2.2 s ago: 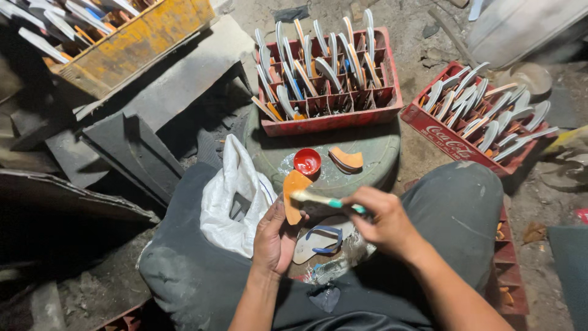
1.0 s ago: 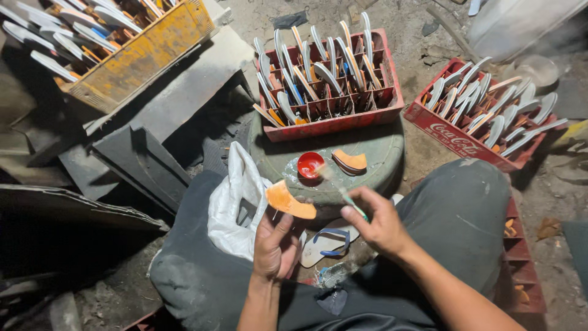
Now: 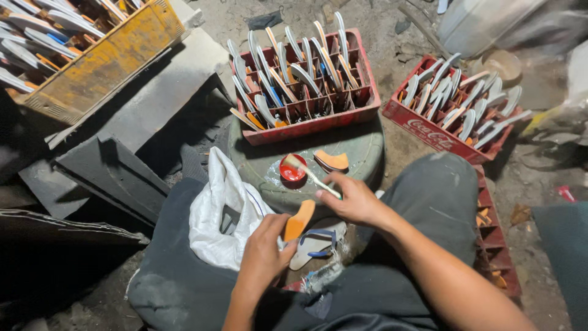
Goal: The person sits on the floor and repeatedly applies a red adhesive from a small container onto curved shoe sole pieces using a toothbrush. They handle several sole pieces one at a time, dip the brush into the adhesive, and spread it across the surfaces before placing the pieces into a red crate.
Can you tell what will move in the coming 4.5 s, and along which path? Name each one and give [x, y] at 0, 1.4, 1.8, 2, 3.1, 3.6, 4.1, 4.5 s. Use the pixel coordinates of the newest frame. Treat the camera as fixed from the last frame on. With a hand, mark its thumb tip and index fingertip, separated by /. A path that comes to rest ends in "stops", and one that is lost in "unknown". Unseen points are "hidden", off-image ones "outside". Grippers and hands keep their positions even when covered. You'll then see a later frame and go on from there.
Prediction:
white and green toothbrush: [315, 178] [331, 219] [336, 212] [332, 220] [335, 211] [365, 88] [326, 111] [313, 78]
curved orange sole piece: [300, 221] [290, 212] [294, 217] [295, 215] [298, 210] [278, 174] [320, 147] [307, 112]
left hand: [295, 240]/[287, 216] [291, 230]/[281, 211] [296, 236]/[286, 217] [297, 235]/[286, 215] [301, 230]/[288, 208] [283, 197]/[273, 173] [325, 169]/[320, 148] [292, 178]/[258, 130]
right hand: [319, 193]/[325, 188] [352, 225]/[346, 215] [359, 224]/[351, 211] [358, 228]/[349, 214] [357, 217]/[352, 207] [384, 106]/[380, 101] [325, 132]/[320, 133] [309, 106]/[310, 105]

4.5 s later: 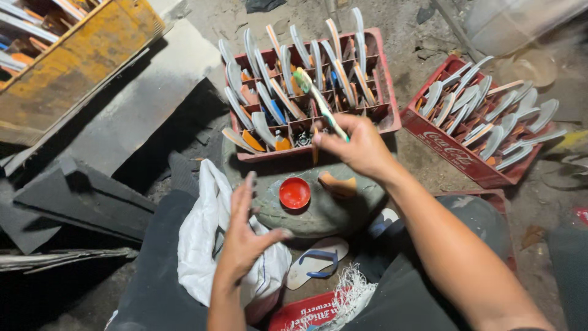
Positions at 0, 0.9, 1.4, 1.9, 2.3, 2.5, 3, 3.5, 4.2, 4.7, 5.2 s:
white and green toothbrush: [323, 107] [295, 118] [352, 223] [334, 217] [383, 174] [390, 177] [354, 192] [310, 200] [336, 219] [318, 263] [324, 249]
curved orange sole piece: [315, 147] [290, 142] hidden hidden hidden hidden hidden hidden hidden hidden hidden
curved grey sole piece: hidden hidden hidden hidden hidden [202, 264] outside outside [243, 281] [278, 280] [280, 284]
left hand: [294, 236]/[255, 172] [204, 241]/[209, 233] [226, 237]/[223, 231] [223, 240]/[221, 235] [222, 248]/[214, 230] [188, 266]/[184, 244] outside outside [239, 308]/[254, 281] [272, 310]/[290, 281] [274, 314]/[291, 283]
right hand: [318, 142]/[319, 138] [297, 141]/[302, 132] [345, 248]/[343, 241] [343, 235]/[346, 228] [375, 196]/[371, 194] [381, 195]/[376, 196] [355, 216]/[356, 201] [328, 209]/[323, 199] [357, 230]/[347, 228] [339, 274]/[332, 260] [344, 263]/[333, 249]

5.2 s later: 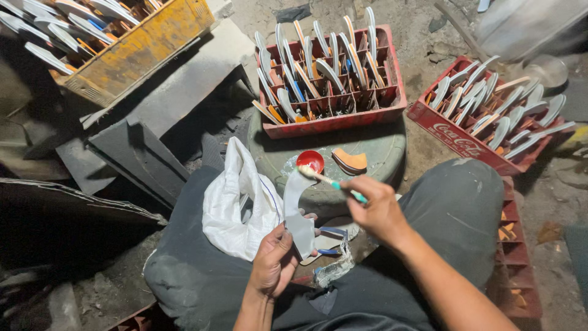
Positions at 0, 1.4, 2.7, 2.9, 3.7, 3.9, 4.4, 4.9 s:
white and green toothbrush: [333, 184] [326, 172] [349, 168] [346, 191] [346, 199] [351, 207] [347, 204] [343, 206]
curved grey sole piece: [294, 210] [285, 202] [278, 199] [284, 205] [302, 216] [299, 215] [308, 218] [311, 212]
left hand: [288, 230]/[304, 214] [279, 224]/[292, 209] [273, 216]/[284, 205] [273, 219]/[288, 213] [285, 229]/[308, 220] [280, 227]/[303, 218] [288, 228]/[312, 225] [296, 228]/[316, 221]
right hand: [350, 196]/[341, 184] [343, 185]/[337, 175] [361, 188]/[361, 185] [362, 193]/[359, 187] [366, 211]/[358, 197] [376, 217]/[363, 203] [380, 215]/[367, 199] [358, 218]/[356, 208]

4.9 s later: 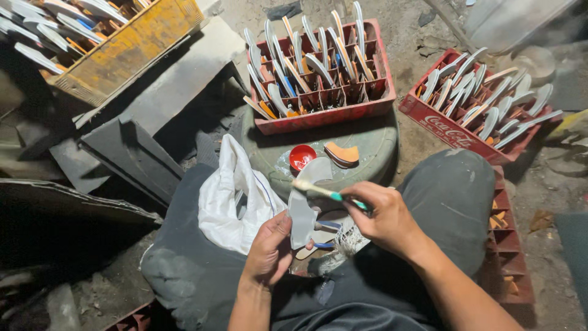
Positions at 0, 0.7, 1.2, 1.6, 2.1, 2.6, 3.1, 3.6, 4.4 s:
white and green toothbrush: [332, 195] [350, 176] [336, 172] [312, 157] [331, 159] [342, 188] [351, 182] [360, 175] [367, 188]
curved grey sole piece: [300, 202] [295, 192] [259, 192] [215, 193] [250, 183] [299, 190] [312, 199] [315, 201] [315, 185]
left hand: [286, 217]/[307, 211] [288, 215]/[307, 204] [257, 223]/[270, 201] [226, 232]/[225, 204] [250, 216]/[243, 191] [285, 219]/[284, 190] [292, 230]/[292, 199] [293, 234]/[295, 203] [300, 218]/[298, 188]
right hand: [347, 205]/[344, 196] [363, 189]/[362, 180] [350, 179]/[348, 172] [325, 161]/[321, 155] [344, 163]/[345, 161] [363, 196]/[360, 183] [374, 196]/[367, 181] [382, 191]/[376, 175] [382, 198]/[379, 189]

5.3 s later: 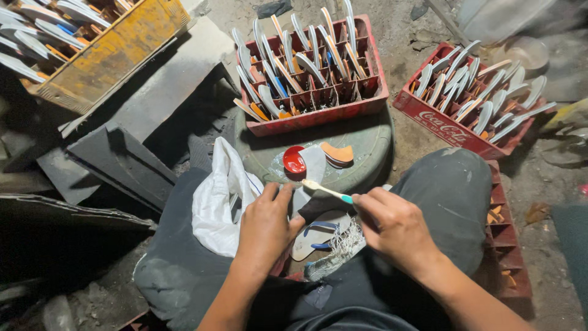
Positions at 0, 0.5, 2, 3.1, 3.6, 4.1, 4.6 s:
white and green toothbrush: [340, 196] [343, 200] [336, 205] [379, 81] [370, 74] [375, 73] [380, 76]
curved grey sole piece: [309, 179] [311, 180] [297, 183] [267, 94] [292, 90] [293, 96] [293, 96]
left hand: [300, 218]/[289, 185] [302, 219]/[293, 187] [288, 217]/[282, 189] [286, 118]/[277, 105] [305, 109]/[294, 94] [299, 143]/[299, 134] [336, 154]/[340, 151]
right hand: [358, 218]/[355, 202] [365, 221]/[358, 203] [362, 229]/[352, 206] [388, 93]/[388, 95] [381, 89]/[381, 90] [385, 87]/[384, 87] [390, 89]/[389, 87]

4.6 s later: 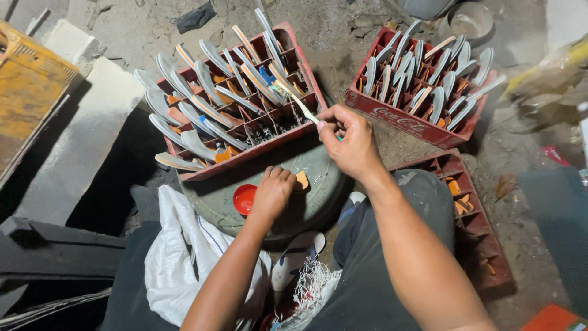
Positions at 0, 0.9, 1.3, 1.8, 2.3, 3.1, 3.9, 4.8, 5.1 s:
white and green toothbrush: [306, 111] [275, 195] [250, 239] [239, 216] [252, 206] [255, 205] [252, 236] [254, 207] [258, 199]
curved orange sole piece: [298, 180] [267, 241] [255, 301] [208, 322] outside outside [226, 231] [239, 240] [210, 240]
left hand: [287, 186]/[291, 181] [269, 268]/[253, 250] [223, 317]/[239, 301] outside outside outside [214, 239]/[218, 231] [223, 247]/[231, 236] [196, 246]/[202, 236]
right hand: [320, 124]/[319, 121] [279, 221]/[279, 223] [262, 269]/[262, 270] [245, 238]/[250, 242] [257, 226]/[267, 223] [271, 202]/[260, 196] [265, 237]/[260, 227] [270, 211]/[266, 204] [271, 200]/[272, 196]

